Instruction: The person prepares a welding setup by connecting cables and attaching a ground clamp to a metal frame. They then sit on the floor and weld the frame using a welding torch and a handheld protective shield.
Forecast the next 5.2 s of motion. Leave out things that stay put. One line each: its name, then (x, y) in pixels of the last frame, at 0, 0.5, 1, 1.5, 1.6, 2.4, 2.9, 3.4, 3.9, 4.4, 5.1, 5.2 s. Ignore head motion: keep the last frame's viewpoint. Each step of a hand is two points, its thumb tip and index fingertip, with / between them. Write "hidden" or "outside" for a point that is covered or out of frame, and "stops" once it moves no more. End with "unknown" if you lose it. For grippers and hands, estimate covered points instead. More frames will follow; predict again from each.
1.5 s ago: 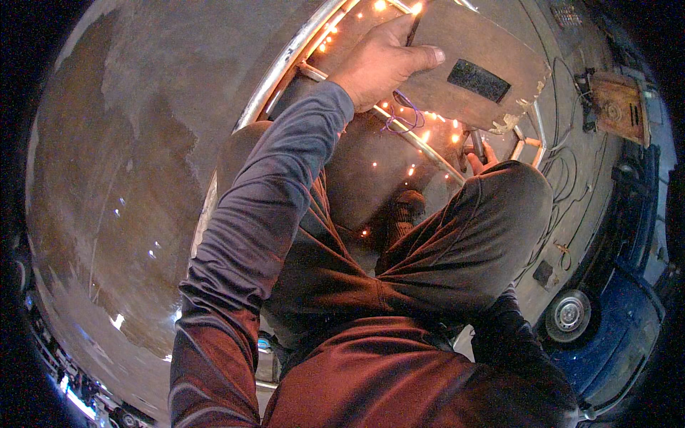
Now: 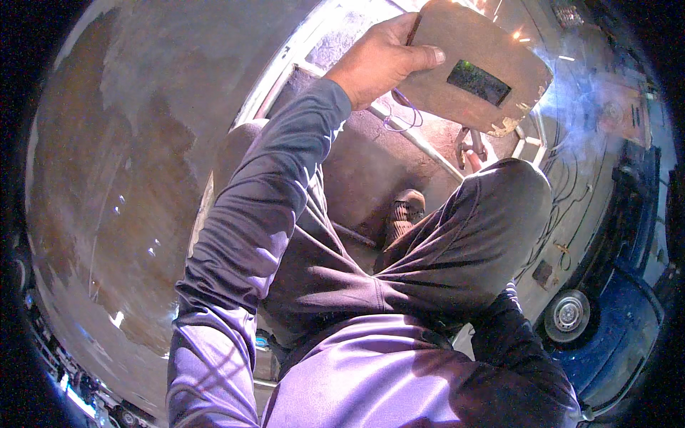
brown handheld welding shield: (474, 70) (474, 69) (429, 18) (471, 59) (474, 67) (464, 45) (438, 23) (474, 65) (474, 67) (433, 18) (478, 62) (479, 66)
welding electrode holder (torch): (471, 144) (469, 137) (468, 130) (469, 136) (471, 141) (468, 129) (469, 129) (470, 142) (470, 142) (470, 126) (471, 139) (471, 141)
left hand: (439, 54)/(443, 30) (442, 52)/(439, 31) outside (439, 39)/(447, 12) (443, 50)/(445, 28) (431, 29)/(435, 3) (406, 7)/outside (443, 48)/(447, 24) (441, 54)/(441, 34) (402, 1)/outside (442, 45)/(448, 19) (443, 52)/(447, 27)

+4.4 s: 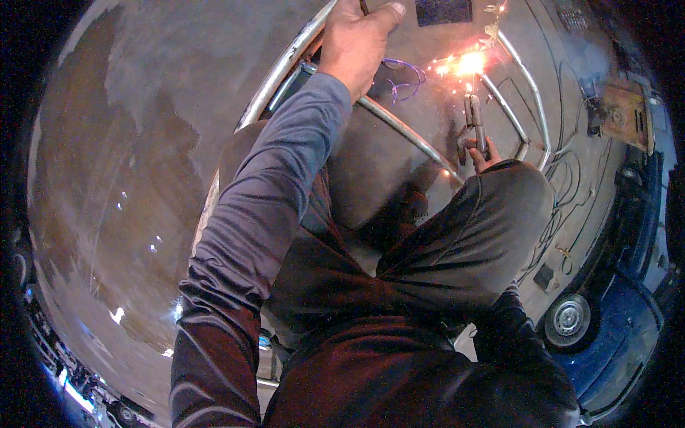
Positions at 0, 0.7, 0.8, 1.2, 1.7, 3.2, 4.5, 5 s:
brown handheld welding shield: (437, 19) (482, 64) (482, 67) (480, 68) (442, 20) (481, 69) (413, 104) (395, 106)
welding electrode holder (torch): (473, 126) (474, 139) (474, 141) (475, 142) (476, 125) (474, 139) (480, 147) (497, 135)
left hand: (405, 2)/outside (445, 46)/(451, 20) (446, 53)/(450, 28) (446, 56)/(447, 34) (410, 4)/outside (447, 58)/(445, 35) (412, 90)/(411, 73) (395, 93)/(392, 73)
right hand: (477, 148)/(477, 141) (474, 148)/(478, 139) (474, 149)/(477, 140) (473, 148)/(475, 142) (475, 146)/(478, 137) (473, 147)/(477, 138) (480, 181)/(485, 174) (480, 191)/(486, 184)

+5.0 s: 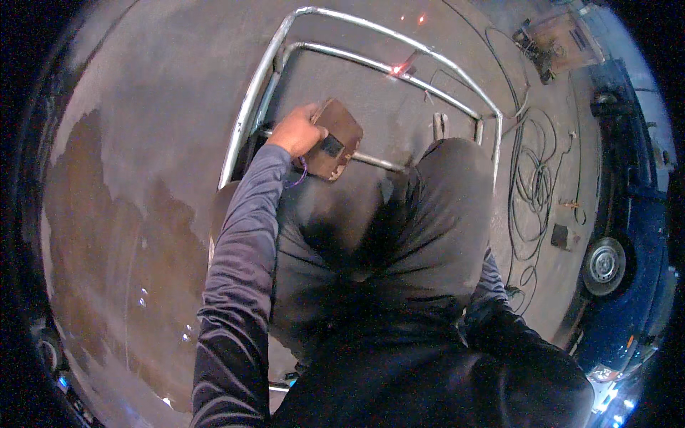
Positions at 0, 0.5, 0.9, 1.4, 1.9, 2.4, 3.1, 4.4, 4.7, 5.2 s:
brown handheld welding shield: (330, 141) (327, 119) (347, 75) (370, 38) (398, 40) (390, 35) (442, 86) (386, 47) (422, 77) (432, 82)
welding electrode holder (torch): (440, 127) (439, 122) (423, 128) (428, 132) (428, 126) (428, 125) (428, 149) (426, 128) (424, 139) (425, 145)
left hand: (324, 131)/(319, 116) (311, 115)/(308, 100) (328, 81)/(322, 64) (348, 47)/(333, 29) (371, 47)/(354, 25) (367, 46)/(346, 24) (417, 87)/(403, 61) (359, 60)/(338, 38) (391, 79)/(376, 54) (406, 84)/(390, 62)
right hand: (445, 183)/(450, 175) (444, 192)/(447, 185) (431, 210)/(433, 203) (426, 156)/(425, 150) (426, 147)/(422, 143) stops

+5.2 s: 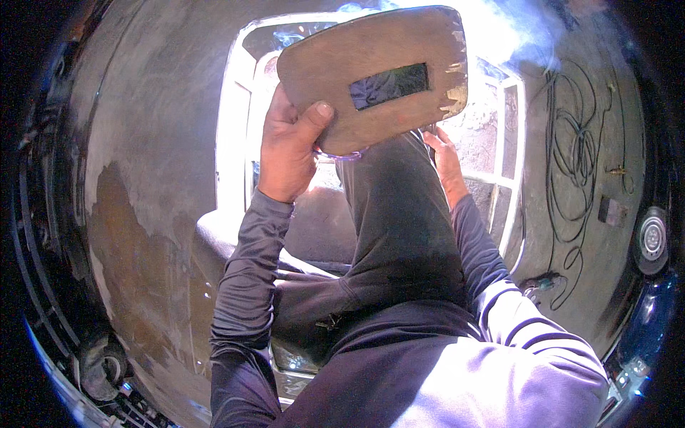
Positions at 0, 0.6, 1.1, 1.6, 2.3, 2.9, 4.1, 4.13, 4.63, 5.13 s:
brown handheld welding shield: (376, 80) (348, 49) (316, 48) (383, 75) (306, 38) (383, 69) (336, 40) (329, 39) (310, 36) (378, 58)
welding electrode holder (torch): (430, 131) (435, 107) (427, 105) (426, 104) (425, 101) hidden (429, 101) (428, 99) (421, 92) (421, 92)
left hand: (329, 104)/(318, 71) (304, 82)/(293, 59) (281, 82)/(263, 59) (337, 94)/(325, 62) (267, 70)/(256, 51) (334, 86)/(322, 53) (296, 68)/(287, 45) (287, 65)/(279, 44) (272, 66)/(257, 49) (330, 75)/(322, 47)
right hand: (427, 135)/(424, 127) (434, 133)/(430, 124) (426, 132)/(425, 123) (428, 128)/(426, 117) (424, 127)/(423, 122) (421, 129)/(421, 123) (425, 129)/(423, 121) (425, 127)/(424, 119) (420, 119)/(417, 111) (422, 121)/(420, 111)

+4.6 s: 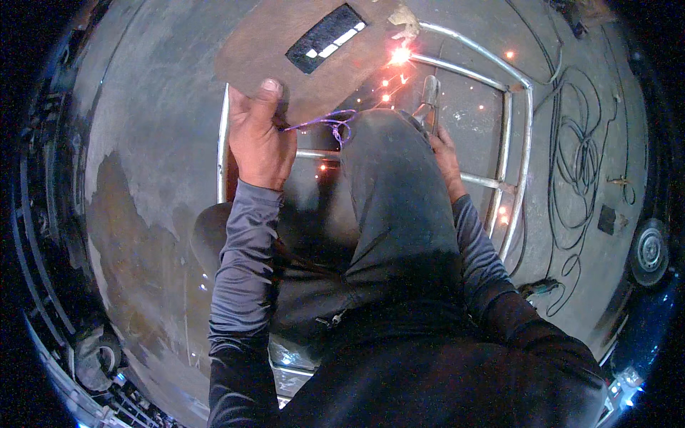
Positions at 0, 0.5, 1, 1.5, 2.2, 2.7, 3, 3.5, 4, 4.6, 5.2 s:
brown handheld welding shield: (316, 47) (390, 78) (384, 72) (311, 44) (386, 74) (388, 77) (325, 43) (302, 45) (344, 54) (372, 67) (333, 41)
welding electrode holder (torch): (429, 105) (430, 104) (431, 103) (431, 103) (434, 102) (436, 102) (437, 102) (431, 100) (429, 108) (430, 133) (435, 100)
left hand: (272, 81)/(257, 60) (337, 98)/(328, 61) (334, 92)/(320, 57) (270, 79)/(255, 57) (334, 92)/(326, 58) (338, 94)/(329, 58) (275, 70)/(272, 48) (259, 75)/(249, 56) (287, 79)/(283, 58) (318, 86)/(314, 55) (279, 66)/(279, 49)

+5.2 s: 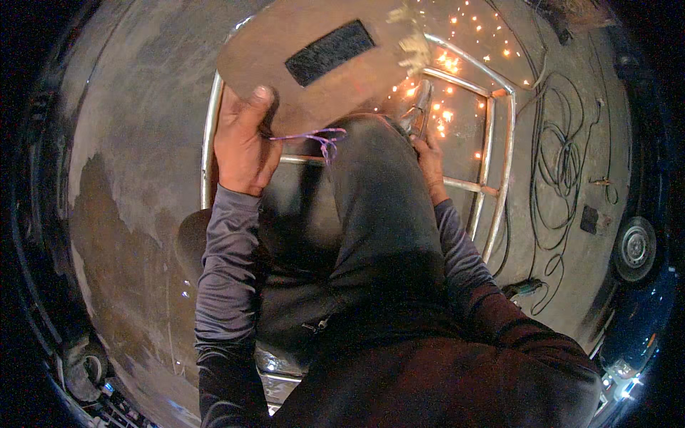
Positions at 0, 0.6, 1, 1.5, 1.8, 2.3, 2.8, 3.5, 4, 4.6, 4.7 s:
brown handheld welding shield: (320, 57) (300, 51) (367, 81) (365, 82) (363, 81) (166, 87) (138, 123) (120, 138) (146, 142) (152, 139) (151, 138)
welding electrode holder (torch): (420, 110) (413, 106) hidden hidden hidden (439, 116) (440, 90) (333, 96) (312, 118) (297, 117) (295, 116)
left hand: (262, 85)/(262, 65) (245, 83)/(245, 68) (315, 101)/(308, 64) (313, 101)/(304, 66) (312, 101)/(302, 65) (144, 118)/(145, 102) (128, 148)/(122, 138) (119, 159)/(114, 155) (139, 173)/(129, 162) stops
right hand: (413, 138)/(414, 127) (408, 134)/(411, 125) (409, 135)/(411, 127) (408, 133)/(408, 128) (408, 133)/(407, 127) (438, 141)/(441, 128) (446, 115)/(452, 89) (362, 111)/(353, 75) (340, 115)/(320, 96) (325, 118)/(312, 98) (321, 119)/(310, 98)

